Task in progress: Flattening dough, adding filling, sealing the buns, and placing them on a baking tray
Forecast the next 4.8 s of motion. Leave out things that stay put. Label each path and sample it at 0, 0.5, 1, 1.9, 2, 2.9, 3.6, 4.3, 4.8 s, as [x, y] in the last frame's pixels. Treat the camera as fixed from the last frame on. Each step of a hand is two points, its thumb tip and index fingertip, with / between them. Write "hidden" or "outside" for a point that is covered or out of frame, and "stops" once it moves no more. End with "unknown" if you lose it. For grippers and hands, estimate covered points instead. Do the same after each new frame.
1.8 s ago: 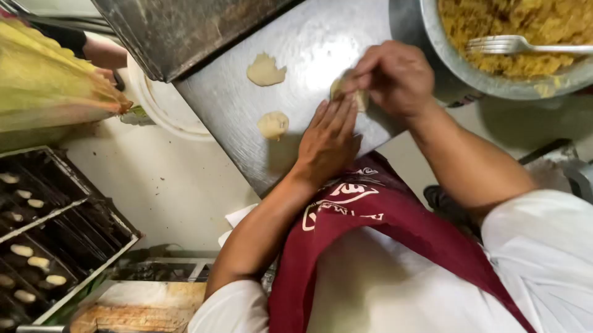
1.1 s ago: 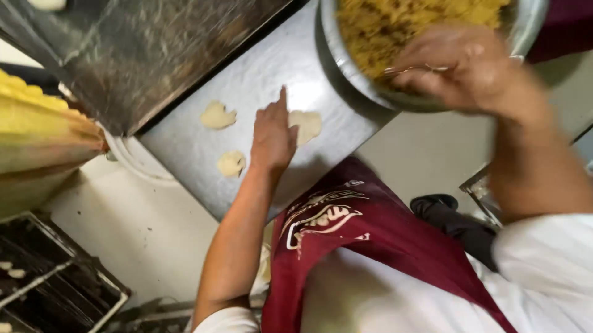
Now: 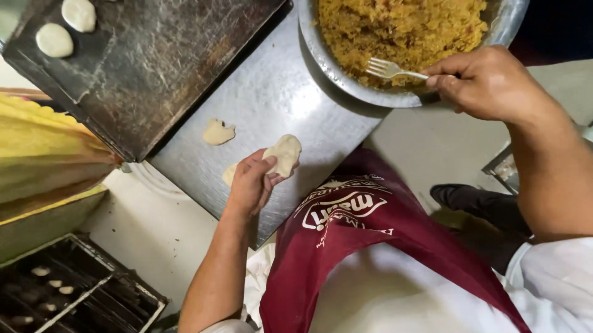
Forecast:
metal fork: [408, 73] [396, 76] [420, 54] [441, 51] stops
pale dough piece: [284, 155] [286, 113] [386, 52] [283, 127] [283, 137] [289, 149] [286, 153] [304, 157] outside
left hand: [274, 160]/[285, 154] [287, 114]/[285, 110] [357, 34]/[379, 41] [301, 152]/[257, 107] [297, 160]/[269, 116] [281, 146]/[277, 135] [281, 158]/[269, 138] [227, 227]/[223, 215] [197, 205]/[189, 195]
right hand: [436, 80]/[426, 75] [416, 86]/[413, 87] [466, 68]/[449, 55] [296, 135]/[280, 126] [297, 131]/[285, 123] [295, 141]/[270, 130] [283, 129]/[271, 132] [301, 164]/[311, 157] outside

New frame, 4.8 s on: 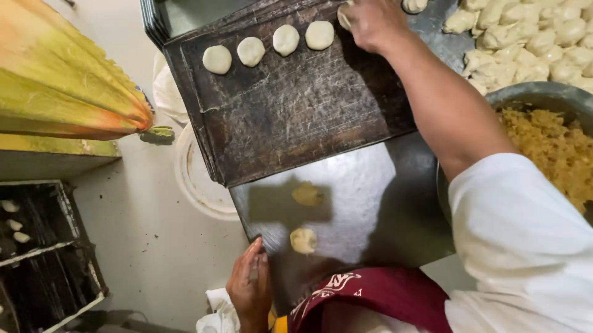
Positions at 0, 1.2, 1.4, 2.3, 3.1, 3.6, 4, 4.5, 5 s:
metal fork: [546, 236] [546, 236] [546, 236] [530, 223] [494, 247] [506, 216] [529, 218] [548, 213] [548, 213]
pale dough piece: [307, 194] [360, 234] [369, 243] [378, 238] [339, 240] [477, 215] [475, 208] [461, 218] [468, 215]
left hand: [262, 255]/[260, 243] [327, 291]/[334, 284] [361, 275]/[367, 256] [371, 249]/[372, 243] [348, 240]/[344, 231] [488, 208]/[485, 204] [487, 208]/[480, 193] [478, 225]/[473, 208] [471, 226]/[464, 205]
right hand: [354, 23]/[340, 12] [360, 251]/[348, 234] [386, 237]/[376, 215] [555, 243]/[559, 243] [533, 274]/[516, 265] [561, 249]/[549, 234] outside/[591, 245] [524, 199]/[523, 202] [509, 224]/[500, 219]

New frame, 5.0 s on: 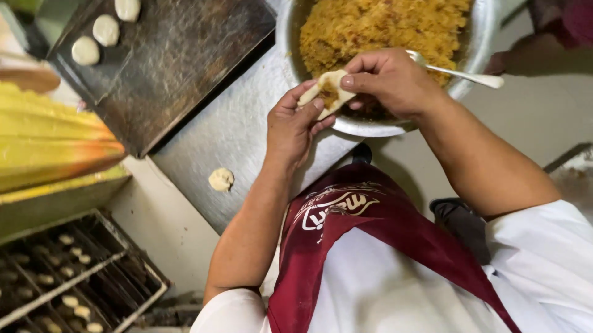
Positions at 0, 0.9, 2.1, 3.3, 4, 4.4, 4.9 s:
metal fork: [443, 70] [443, 70] [443, 70] [443, 70] [443, 70] [434, 59] [386, 80]
pale dough piece: [327, 93] [281, 169] [281, 165] hidden hidden [113, 85] [113, 85]
pale dough piece: [221, 179] [221, 179] [221, 179] [255, 163] [238, 168] [261, 165] [214, 187]
left hand: [323, 101]/[316, 85] [288, 163]/[283, 161] [191, 218]/[182, 209] [230, 203]/[216, 191] [248, 182]/[226, 166] [254, 171]/[250, 178] [204, 194]/[209, 189]
right hand: [341, 82]/[339, 82] [297, 161]/[289, 161] [292, 167]/[278, 151] [255, 165]/[253, 151] [254, 144]/[250, 141] [438, 62]/[432, 61] [395, 97]/[394, 99]

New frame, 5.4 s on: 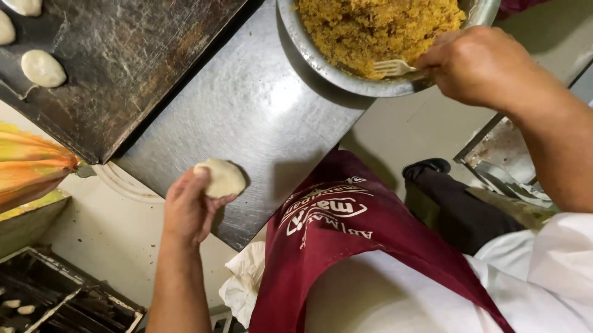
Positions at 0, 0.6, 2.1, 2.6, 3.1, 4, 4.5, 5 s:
metal fork: [412, 68] [413, 26] [403, 48] stops
pale dough piece: [221, 179] [372, 28] [276, 139] [275, 136] [273, 139] [84, 46] stops
left hand: [206, 172]/[216, 167] [356, 38]/[359, 29] [278, 140]/[276, 138] [260, 143]/[252, 128] [199, 186]/[195, 179] [166, 152]/[150, 135] outside outside
right hand: [438, 65]/[416, 65] [456, 33]/[439, 26] [291, 133]/[270, 108] [264, 107]/[238, 102] [276, 138]/[274, 126] outside outside outside

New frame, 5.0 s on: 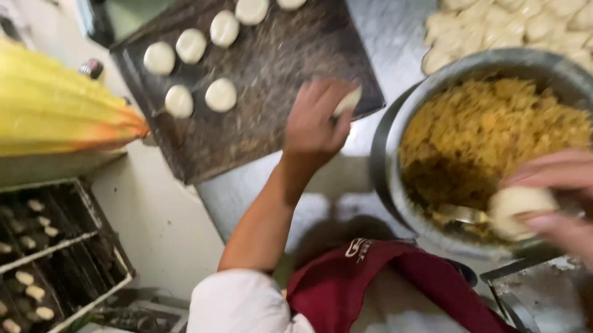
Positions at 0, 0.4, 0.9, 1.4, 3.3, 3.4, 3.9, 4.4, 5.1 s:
metal fork: [474, 216] [474, 216] [474, 216] [488, 216] [483, 201] [516, 204] [516, 189] stops
pale dough piece: [522, 212] [326, 223] [313, 209] [329, 209] [472, 209] [467, 208] [379, 247] [341, 245] [343, 236]
pale dough piece: [347, 102] [270, 199] stops
left hand: [346, 105]/[351, 91] [303, 237]/[301, 220] [334, 250]/[333, 218] [324, 211]/[323, 191] [460, 210]/[460, 195] [456, 213]/[454, 193] [377, 243]/[368, 217] [341, 245]/[340, 240] [334, 233]/[331, 214]
right hand: [522, 218]/[515, 185] [352, 210]/[349, 197] [314, 182]/[307, 173] [533, 221]/[542, 228] [537, 234]/[530, 250] [566, 243]/[562, 237] [406, 259]/[403, 248] [348, 239]/[342, 237] [356, 231]/[333, 203]

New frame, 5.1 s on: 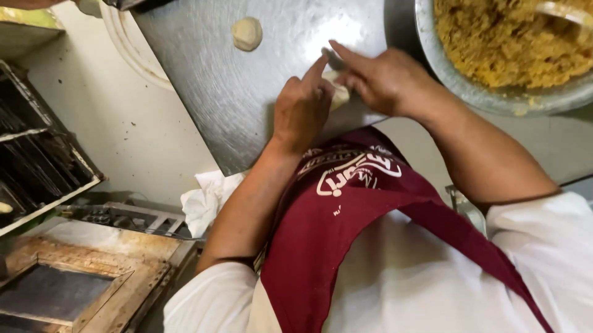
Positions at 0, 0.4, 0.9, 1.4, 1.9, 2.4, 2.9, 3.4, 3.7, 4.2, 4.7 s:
metal fork: [570, 13] [570, 13] [570, 13] [570, 13] [570, 13] [570, 13] [570, 13] [570, 13] [570, 13] [570, 13] [556, 48]
pale dough piece: [336, 90] [332, 82] [317, 73] outside outside stops
pale dough piece: [246, 33] [246, 33] [246, 33] [246, 33] [246, 33] [246, 33] [246, 33] [276, 62] [268, 76] [289, 63] [297, 66]
left hand: [324, 89]/[324, 59] [251, 98]/[235, 71] [176, 77]/[172, 60] [151, 60]/[150, 47] outside outside outside [244, 92]/[244, 74] [295, 106]/[299, 84] [291, 102]/[272, 51] [288, 75]/[275, 81]
right hand: [352, 86]/[327, 48] [260, 79]/[247, 72] [315, 87]/[314, 64] outside outside outside unknown

